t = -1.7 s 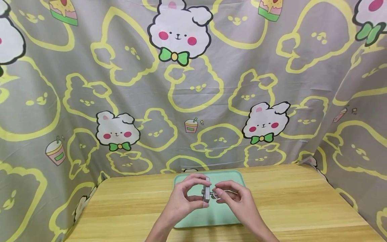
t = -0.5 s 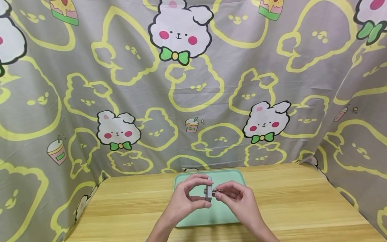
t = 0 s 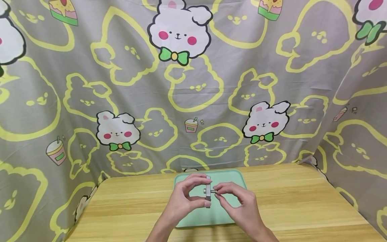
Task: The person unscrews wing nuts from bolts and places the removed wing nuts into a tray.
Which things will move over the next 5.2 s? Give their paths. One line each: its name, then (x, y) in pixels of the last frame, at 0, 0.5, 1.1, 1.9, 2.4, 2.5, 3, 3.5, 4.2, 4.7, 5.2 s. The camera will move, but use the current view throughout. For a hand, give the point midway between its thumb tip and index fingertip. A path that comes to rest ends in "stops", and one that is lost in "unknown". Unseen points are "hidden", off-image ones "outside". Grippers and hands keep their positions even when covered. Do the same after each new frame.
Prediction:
right hand: (217, 198) (216, 199) (220, 188) (218, 194) (218, 196) (217, 197) (217, 194) (220, 187) (219, 191) (217, 195) (216, 198)

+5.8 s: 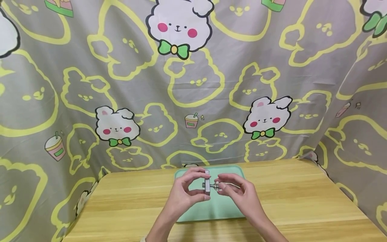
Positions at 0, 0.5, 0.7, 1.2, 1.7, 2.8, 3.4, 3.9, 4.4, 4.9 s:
right hand: (220, 182) (218, 187) (218, 187) (216, 192) (216, 197) (218, 188) (217, 191) (217, 196) (220, 184) (218, 189)

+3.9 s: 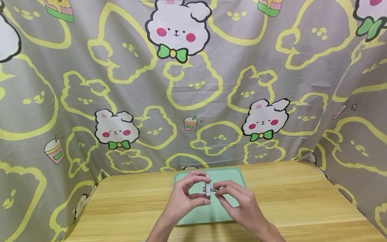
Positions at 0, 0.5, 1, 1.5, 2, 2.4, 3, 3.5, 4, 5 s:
right hand: (216, 198) (219, 186) (217, 191) (217, 191) (217, 197) (216, 193) (217, 191) (218, 191) (218, 196) (220, 184)

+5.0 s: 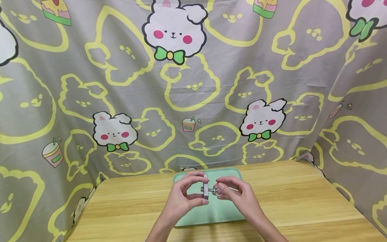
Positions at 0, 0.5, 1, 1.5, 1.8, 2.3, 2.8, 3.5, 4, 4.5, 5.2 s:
right hand: (219, 184) (216, 191) (216, 192) (215, 198) (214, 199) (218, 186) (216, 191) (215, 198) (213, 197) (216, 189) (215, 193)

